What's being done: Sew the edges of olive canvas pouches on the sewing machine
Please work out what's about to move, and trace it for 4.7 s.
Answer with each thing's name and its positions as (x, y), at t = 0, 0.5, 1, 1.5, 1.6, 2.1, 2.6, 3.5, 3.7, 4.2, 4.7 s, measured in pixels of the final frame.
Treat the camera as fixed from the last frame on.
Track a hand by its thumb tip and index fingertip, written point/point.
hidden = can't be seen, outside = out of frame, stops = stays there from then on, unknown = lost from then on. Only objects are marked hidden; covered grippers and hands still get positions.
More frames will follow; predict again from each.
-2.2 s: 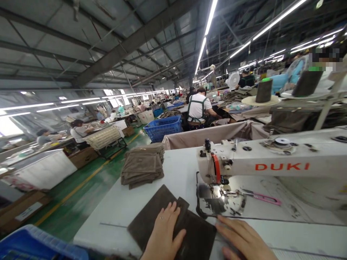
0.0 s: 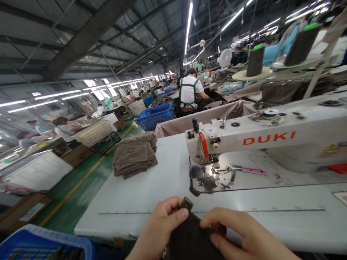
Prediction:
olive canvas pouch: (192, 238) (180, 182) (186, 183) (188, 185) (188, 184) (187, 182) (187, 181) (187, 175) (187, 174) (188, 175) (187, 171)
left hand: (189, 210)/(189, 215) (197, 165)/(195, 162) (201, 178)/(207, 173) (202, 178)/(209, 175) (202, 177)/(207, 174) (210, 195)/(208, 176) (203, 190)/(212, 181) (207, 187)/(212, 183) (207, 188)/(213, 186) (206, 187)/(213, 187) (207, 184)/(212, 187)
right hand: (221, 236)/(205, 234) (206, 185)/(203, 188) (212, 189)/(205, 187) (214, 190)/(207, 188) (213, 188)/(207, 188) (232, 179)/(220, 178) (224, 174)/(221, 173) (217, 193)/(208, 193) (221, 189)/(213, 193) (221, 189)/(215, 193) (220, 191)/(212, 191)

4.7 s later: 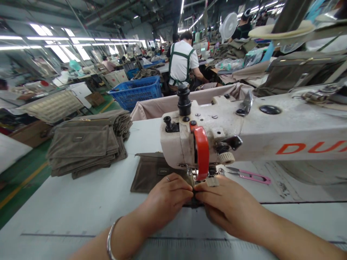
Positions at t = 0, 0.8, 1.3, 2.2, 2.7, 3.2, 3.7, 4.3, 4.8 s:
olive canvas pouch: (164, 175) (163, 162) (162, 211) (171, 218) (179, 232) (178, 230) (175, 218) (177, 216) (177, 215)
left hand: (192, 197)/(197, 199) (185, 173)/(187, 175) (188, 189)/(193, 183) (162, 206)/(165, 200) (153, 244)/(155, 210) (166, 252)/(187, 229) (183, 248)/(198, 230) outside/(204, 258) outside
right hand: (209, 206)/(197, 205) (206, 195)/(193, 184) (207, 195)/(194, 186) (196, 201)/(192, 196) outside/(191, 259) outside outside outside outside

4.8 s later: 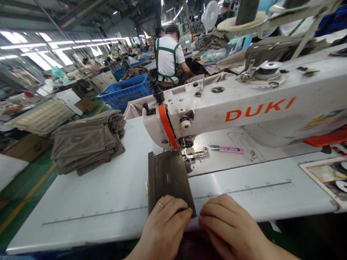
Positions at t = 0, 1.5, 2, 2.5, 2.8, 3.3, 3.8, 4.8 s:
olive canvas pouch: (170, 186) (164, 159) (162, 155) stops
pink thread snips: (227, 149) (227, 149) (227, 149) (223, 147) (226, 152) (196, 170) (194, 181) (198, 182)
left hand: (185, 217)/(195, 214) (180, 176)/(187, 176) (178, 163)/(181, 166) (176, 170)/(186, 163) (180, 167)/(187, 161) (179, 164)/(181, 163) (180, 166)/(179, 167) (180, 167)/(187, 164)
right hand: (211, 225)/(201, 228) (195, 185)/(187, 184) (195, 169)/(187, 170) (224, 153)/(222, 147) (221, 154)/(225, 157) (193, 167)/(194, 174) (186, 171)/(193, 178) (191, 177)/(194, 180)

